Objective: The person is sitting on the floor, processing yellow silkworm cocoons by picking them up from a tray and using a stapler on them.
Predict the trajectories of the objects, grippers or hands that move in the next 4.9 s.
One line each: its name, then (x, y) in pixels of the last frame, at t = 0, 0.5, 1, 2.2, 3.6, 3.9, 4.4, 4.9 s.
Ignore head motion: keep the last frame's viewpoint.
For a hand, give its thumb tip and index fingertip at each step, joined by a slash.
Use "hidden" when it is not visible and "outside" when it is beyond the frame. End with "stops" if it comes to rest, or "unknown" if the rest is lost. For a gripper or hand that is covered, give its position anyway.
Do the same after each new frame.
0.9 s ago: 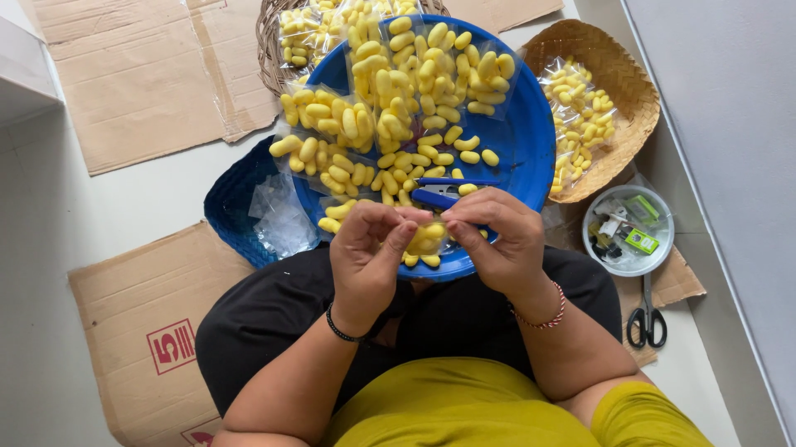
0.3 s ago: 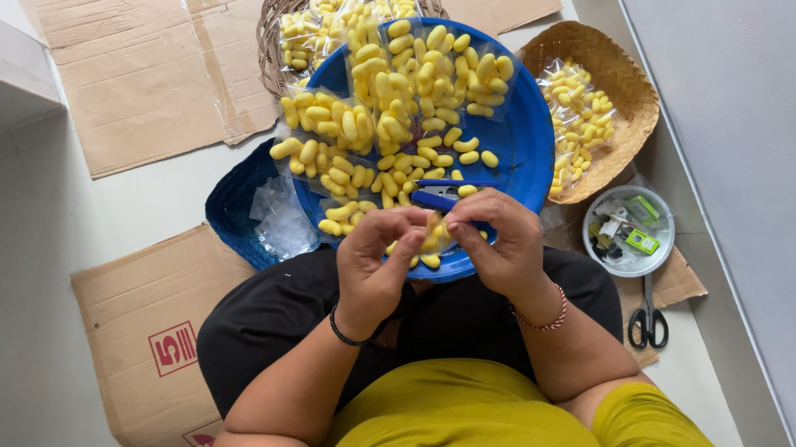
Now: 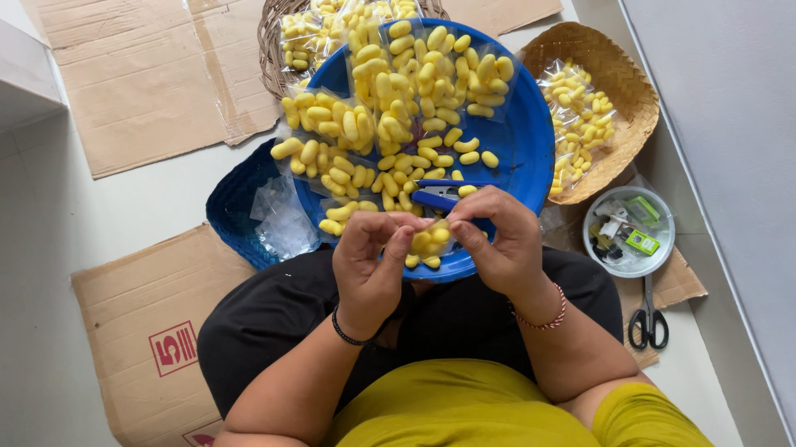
blue stapler: (450, 195) (450, 195) (450, 195) (526, 218) (491, 244) stops
left hand: (409, 229)/(399, 241) (418, 239)/(403, 232) (432, 235)/(427, 231) (425, 231)/(421, 230) (432, 235)/(432, 231) (441, 240)/(439, 238) (441, 247)/(435, 236) (435, 239)/(435, 235)
right hand: (450, 222)/(447, 221) (448, 223)/(443, 222) (440, 230)/(440, 228) (495, 267)/(488, 196) (443, 279)/(454, 229) stops

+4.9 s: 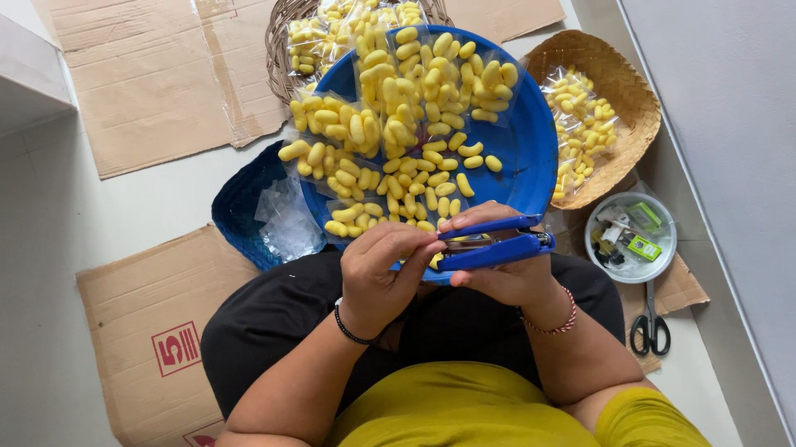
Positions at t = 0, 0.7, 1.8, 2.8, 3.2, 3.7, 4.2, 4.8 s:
blue stapler: (495, 242) (508, 240) (500, 245) (505, 245) (504, 241) (508, 238) (506, 236) (509, 228)
left hand: (438, 240)/(438, 235) (444, 255)/(444, 231) (436, 237)/(442, 235) (437, 236)/(442, 227) (422, 232)/(441, 228) (451, 257)/(448, 226) (439, 232)/(442, 227) (434, 224)/(434, 221)
right hand: (447, 282)/(459, 231) (458, 274)/(473, 227) (447, 282)/(464, 228) (448, 278)/(468, 225) (451, 275)/(469, 223) (453, 271)/(475, 221) (449, 271)/(470, 220) (451, 270)/(472, 207)

